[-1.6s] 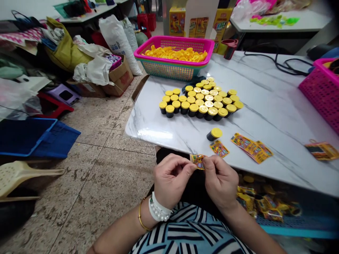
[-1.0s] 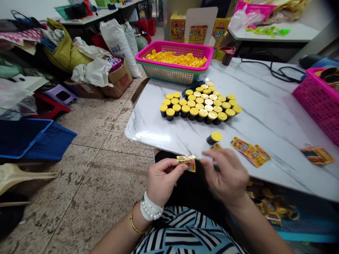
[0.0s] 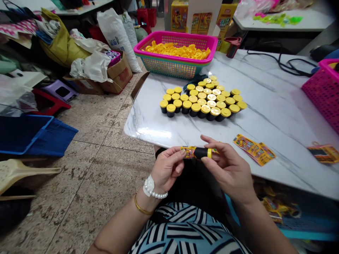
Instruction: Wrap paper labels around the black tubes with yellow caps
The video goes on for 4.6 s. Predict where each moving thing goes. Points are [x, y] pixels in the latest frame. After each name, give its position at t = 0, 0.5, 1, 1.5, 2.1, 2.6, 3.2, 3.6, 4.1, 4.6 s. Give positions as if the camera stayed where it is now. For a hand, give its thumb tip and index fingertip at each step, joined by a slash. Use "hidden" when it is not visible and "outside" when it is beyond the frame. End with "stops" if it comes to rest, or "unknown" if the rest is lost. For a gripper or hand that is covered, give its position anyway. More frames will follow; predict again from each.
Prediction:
yellow printed label sleeve: [189, 152] [187, 155] [190, 161] [195, 175] [202, 179] [206, 183] [203, 180] [210, 185] [260, 194] hidden
black tube with yellow cap: [203, 153] [201, 157] [200, 165] [203, 177] [207, 181] [210, 184] [207, 182] [212, 187] [256, 195] hidden
left hand: [188, 151]/[185, 152] [186, 151]/[181, 156] [187, 157]/[182, 153] [202, 178]/[199, 169] [207, 182]/[204, 174] [210, 189]/[213, 179] [207, 187]/[208, 178] [211, 182]/[209, 182] [227, 185]/[221, 183] [209, 164]/[206, 167]
right hand: [204, 159]/[204, 148] [201, 162]/[202, 149] [199, 175]/[202, 160] [207, 185]/[205, 172] [214, 189]/[213, 178] [212, 188]/[214, 181] [208, 188]/[209, 180] [216, 189]/[213, 182] [258, 202]/[259, 191] [221, 145]/[220, 148]

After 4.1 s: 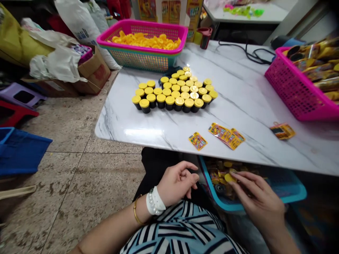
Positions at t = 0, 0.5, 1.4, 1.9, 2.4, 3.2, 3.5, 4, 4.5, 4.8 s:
yellow printed label sleeve: [198, 140] [194, 139] [173, 162] [159, 159] [129, 155] [154, 150] [154, 155] [161, 165] [171, 171] [171, 169]
black tube with yellow cap: [145, 106] [145, 106] [145, 106] [145, 106] [144, 112] [167, 147] [169, 155] [171, 164] [178, 172] [177, 170]
left hand: [202, 174]/[199, 172] [183, 157]/[183, 160] [165, 158]/[166, 158] [159, 161]/[162, 160] [124, 155]/[132, 155] [148, 146]/[154, 151] [147, 155]/[152, 144] [170, 168]/[171, 158] [178, 170]/[178, 164] [176, 170]/[177, 162]
right hand: [232, 184]/[231, 174] [196, 136]/[196, 139] [178, 157]/[180, 166] [165, 160]/[164, 165] [141, 115]/[143, 109] [164, 151]/[169, 143] [166, 162]/[169, 149] [171, 171]/[167, 160] [184, 176]/[178, 164] [183, 178]/[179, 167]

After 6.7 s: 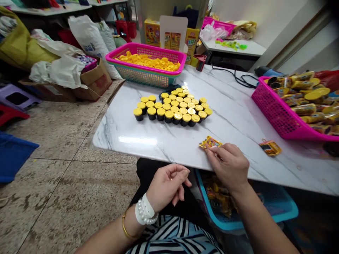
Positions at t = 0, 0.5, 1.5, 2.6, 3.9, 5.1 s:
yellow printed label sleeve: [213, 145] [172, 172] [134, 164] [152, 165] [156, 182] [184, 188]
black tube with yellow cap: [138, 114] [138, 114] [138, 117] [166, 159] [168, 182] [190, 190]
left hand: [190, 170]/[190, 172] [167, 169]/[166, 174] [131, 161]/[132, 162] [149, 161]/[150, 165] [164, 187]/[165, 172] [190, 186]/[189, 181]
right hand: [208, 149]/[208, 151] [175, 167]/[176, 175] [135, 116]/[134, 118] [166, 170]/[166, 154] [171, 188]/[165, 176] [190, 193]/[187, 182]

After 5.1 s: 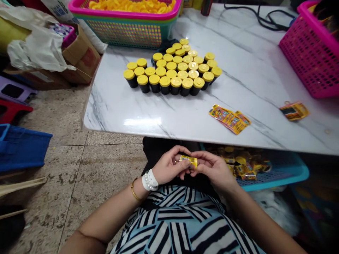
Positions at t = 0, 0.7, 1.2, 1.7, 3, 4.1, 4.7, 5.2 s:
yellow printed label sleeve: [187, 162] [199, 159] hidden hidden hidden hidden hidden hidden
black tube with yellow cap: [193, 163] [203, 162] hidden hidden hidden hidden hidden hidden
yellow printed label sleeve: hidden hidden hidden [207, 125] [158, 144] [161, 124] [168, 127] [165, 147]
black tube with yellow cap: [186, 86] [186, 86] [186, 86] [186, 86] [186, 86] [178, 122] [184, 129] [176, 148]
pile of yellow printed labels: [229, 119] [229, 119] [220, 112] [222, 117] [226, 120] stops
left hand: [192, 160]/[191, 155] [207, 161]/[204, 162] [209, 160]/[206, 160] [189, 138]/[189, 142] [154, 148]/[158, 150] [159, 119]/[162, 123] [165, 121]/[168, 128] [174, 150]/[175, 138]
right hand: [193, 166]/[190, 156] [206, 168]/[204, 164] [227, 122]/[226, 114] [203, 129]/[202, 134] [165, 147]/[163, 151] [181, 127]/[184, 116] [184, 135]/[190, 126] [177, 155]/[177, 141]

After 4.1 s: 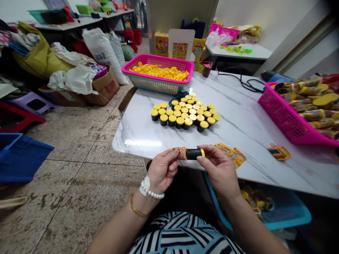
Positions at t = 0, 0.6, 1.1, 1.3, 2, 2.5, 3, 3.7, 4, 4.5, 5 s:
yellow printed label sleeve: [182, 154] [187, 156] [183, 173] [186, 175] [199, 193] [193, 188] [192, 191] [190, 194] [193, 197] [199, 202] [201, 205]
black tube with yellow cap: [195, 154] [200, 160] [193, 174] [194, 178] [206, 194] [199, 190] [197, 193] [195, 196] [198, 198] [202, 205] [204, 207]
left hand: [182, 150]/[181, 152] [187, 152]/[186, 157] [193, 176]/[191, 166] [193, 178]/[192, 171] [205, 198]/[207, 187] [199, 190]/[198, 183] [196, 194]/[195, 187] [193, 192]/[192, 191] [198, 205]/[197, 195] [201, 197]/[198, 200] [203, 194]/[200, 201]
right hand: [197, 158]/[199, 149] [200, 165]/[203, 158] [193, 181]/[194, 169] [194, 183]/[192, 171] [204, 197]/[205, 188] [201, 196]/[201, 186] [197, 197]/[197, 190] [196, 203]/[194, 192] [197, 202]/[197, 197] [204, 206]/[204, 202] [206, 208]/[203, 204]

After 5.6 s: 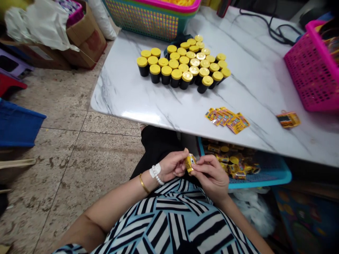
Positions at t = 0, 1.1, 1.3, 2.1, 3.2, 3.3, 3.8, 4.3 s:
yellow printed label sleeve: hidden [180, 130] [175, 140] [164, 133] [159, 132] [160, 131] [162, 129] [165, 133]
black tube with yellow cap: [206, 84] [206, 84] [206, 84] [206, 84] [184, 114] [184, 114] [186, 125] [179, 134]
left hand: [192, 152]/[190, 162] [182, 132]/[183, 136] [173, 136]/[172, 142] [164, 138]/[163, 140] [157, 126]/[158, 132] [157, 123]/[158, 131] [162, 127]/[161, 128] [162, 126]/[164, 132]
right hand: [191, 170]/[190, 167] [189, 137]/[187, 133] [180, 143]/[180, 136] [168, 135]/[170, 148] [184, 116]/[187, 114] [184, 117]/[185, 115] [187, 128]/[189, 115] [180, 138]/[185, 130]

